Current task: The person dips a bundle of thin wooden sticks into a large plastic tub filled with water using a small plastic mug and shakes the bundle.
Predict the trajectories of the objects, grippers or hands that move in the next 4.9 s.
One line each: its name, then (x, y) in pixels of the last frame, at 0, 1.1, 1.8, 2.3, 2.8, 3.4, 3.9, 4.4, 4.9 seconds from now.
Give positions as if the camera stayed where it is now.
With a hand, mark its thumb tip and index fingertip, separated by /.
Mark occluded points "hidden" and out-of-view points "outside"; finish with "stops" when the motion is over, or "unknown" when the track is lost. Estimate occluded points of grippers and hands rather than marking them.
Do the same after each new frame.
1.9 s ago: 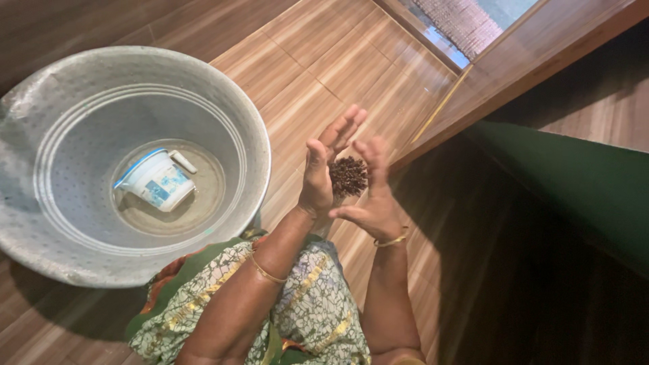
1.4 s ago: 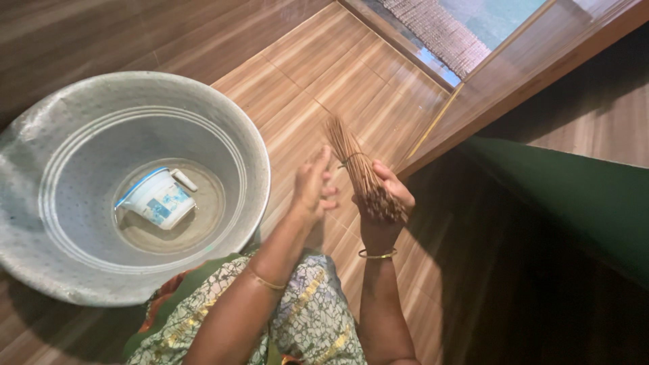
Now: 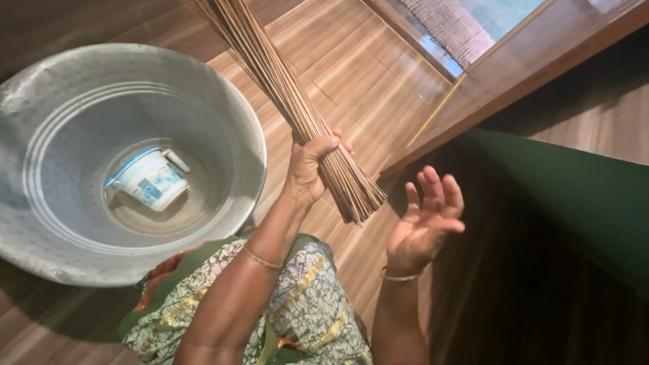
bundle of thin brown sticks (broom): (286, 96) (303, 99) (295, 99) (298, 95) (301, 98) (283, 98) (290, 106) (289, 94) (287, 82)
left hand: (335, 140)/(334, 131) (345, 141)/(323, 117) (342, 137)/(322, 118) (339, 139)/(315, 116) (338, 141)/(313, 112) (330, 130)/(305, 113) (341, 139)/(338, 130) (344, 147)/(329, 127) (331, 150)/(316, 135)
right hand: (460, 230)/(450, 179) (371, 201)/(377, 181) (353, 204)/(358, 197) (343, 196)/(350, 190) (347, 202)/(351, 200) (436, 229)/(452, 186) (399, 225)/(422, 175) (375, 211)/(397, 164) (311, 198)/(342, 162)

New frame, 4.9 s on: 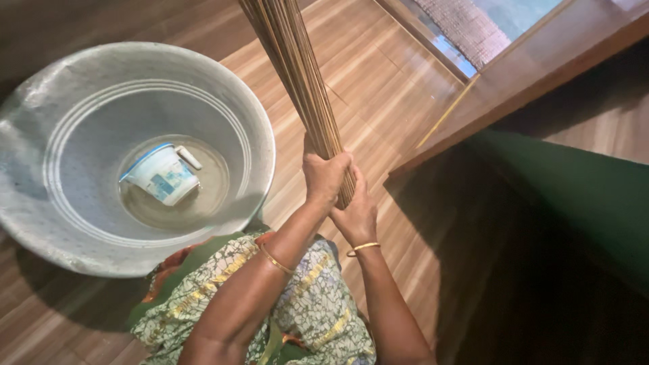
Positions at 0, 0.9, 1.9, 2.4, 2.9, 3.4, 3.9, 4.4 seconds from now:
bundle of thin brown sticks (broom): (304, 86) (362, 181) (377, 169) (384, 163) (367, 158) (374, 267) (404, 251) (432, 304)
left hand: (345, 154)/(331, 139) (306, 130)/(299, 124) (313, 122)/(309, 118) (326, 123)/(327, 117) (323, 129)/(323, 125) (321, 135)/(324, 132) (319, 133)/(320, 130) (321, 128)/(323, 125)
right hand: (323, 201)/(356, 166) (346, 239)/(360, 238) (298, 205)/(308, 195) (354, 167)/(360, 173) (342, 195)/(343, 199) (363, 321)/(376, 318) (386, 284)/(404, 279) (414, 291)/(427, 300)

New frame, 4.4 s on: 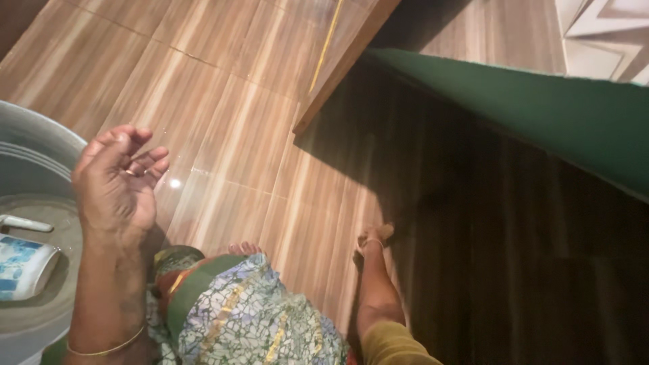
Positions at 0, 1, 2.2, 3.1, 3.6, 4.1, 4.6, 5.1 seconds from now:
bundle of thin brown sticks (broom): (385, 231) (379, 241) (241, 227) (193, 187) (220, 189) (220, 229) (226, 203) (236, 207)
left hand: (122, 138)/(125, 133) (127, 126)/(130, 125) (210, 292)/(245, 190) (60, 163)/(93, 161) (137, 149)/(124, 145) (103, 163)/(137, 167) (110, 166)/(127, 161) (128, 159)/(150, 153)
right hand: (364, 229)/(380, 229) (348, 253)/(350, 255) (274, 215)/(213, 242) (203, 190)/(206, 175) (234, 190)/(239, 181) (236, 247)/(240, 230) (243, 207)/(246, 195) (246, 224)/(259, 198)

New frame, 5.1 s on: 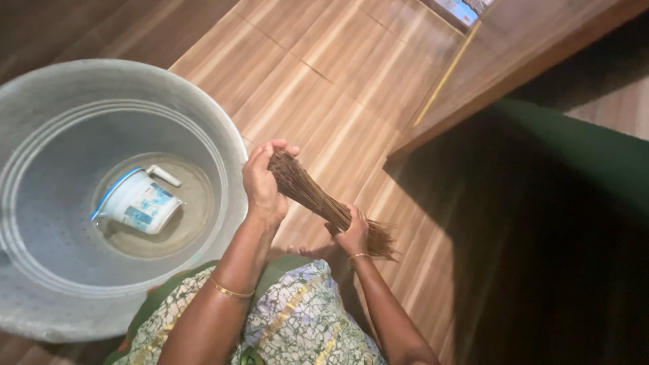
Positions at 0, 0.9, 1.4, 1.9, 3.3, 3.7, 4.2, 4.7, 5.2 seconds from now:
bundle of thin brown sticks (broom): (328, 208) (331, 204) (331, 204) (332, 205) (320, 188) (312, 227) (312, 209) (299, 173) (295, 166)
left hand: (266, 144)/(282, 143) (280, 140)/(303, 131) (281, 143)/(300, 126) (281, 140)/(303, 131) (279, 152)/(278, 148) (277, 156)/(275, 152) (262, 156)/(261, 153) (231, 141)/(227, 139) (239, 142)/(235, 141)
right hand: (325, 225)/(343, 204) (334, 214)/(348, 201) (335, 213)/(349, 202) (335, 213)/(348, 202) (322, 186)/(324, 181) (314, 243)/(322, 229) (318, 214)/(323, 206) (301, 173)/(305, 165) (289, 162)/(295, 147)

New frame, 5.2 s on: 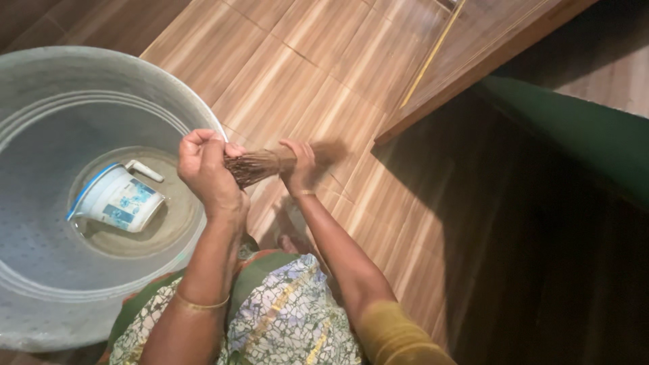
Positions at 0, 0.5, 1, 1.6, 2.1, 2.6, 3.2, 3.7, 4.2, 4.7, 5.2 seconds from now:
bundle of thin brown sticks (broom): (282, 160) (312, 203) (299, 164) (276, 168) (289, 226) (258, 191) (252, 155) (313, 200) (309, 200) (285, 176) (286, 176)
left hand: (218, 137)/(213, 136) (251, 158)/(251, 151) (242, 147)/(239, 145) (206, 136)/(201, 131) (236, 146)/(233, 143) (155, 124)/(151, 126) (120, 132)/(135, 138) (240, 142)/(243, 141) (240, 156)/(242, 149) (199, 136)/(204, 133) (230, 125)/(241, 118)
right hand: (277, 156)/(281, 139) (306, 203)/(314, 194) (296, 160)/(300, 154) (268, 167)/(275, 159) (283, 231)/(288, 214) (259, 189)/(263, 181) (264, 150)/(266, 140) (311, 198)/(317, 188) (307, 202)/(316, 190) (277, 171)/(287, 165) (295, 182)/(299, 166)

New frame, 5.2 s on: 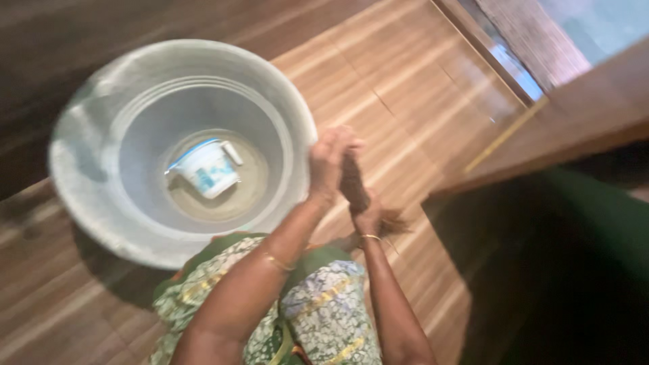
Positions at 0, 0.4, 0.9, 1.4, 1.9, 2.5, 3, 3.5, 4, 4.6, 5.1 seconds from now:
bundle of thin brown sticks (broom): (356, 193) (364, 204) (363, 204) (361, 205) (361, 206) (359, 200) (355, 204) (350, 190) (357, 213) (361, 193) (361, 199)
left hand: (345, 136)/(352, 133) (381, 164)/(372, 182) (368, 141)/(367, 157) (349, 140)/(359, 143) (350, 144)/(360, 147) (350, 142)/(359, 147) (344, 143)/(354, 146) (326, 141)/(335, 143) (327, 143)/(334, 145) (336, 138)/(345, 142) (336, 138)/(346, 140)
right hand: (353, 202)/(360, 190) (347, 207)/(361, 190) (352, 200)/(368, 194) (353, 199)/(367, 194) (352, 200)/(366, 195) (350, 198)/(359, 196) (346, 197)/(356, 195) (347, 181)/(351, 180) (347, 208)/(356, 207) (351, 187)/(361, 185) (351, 196)/(360, 195)

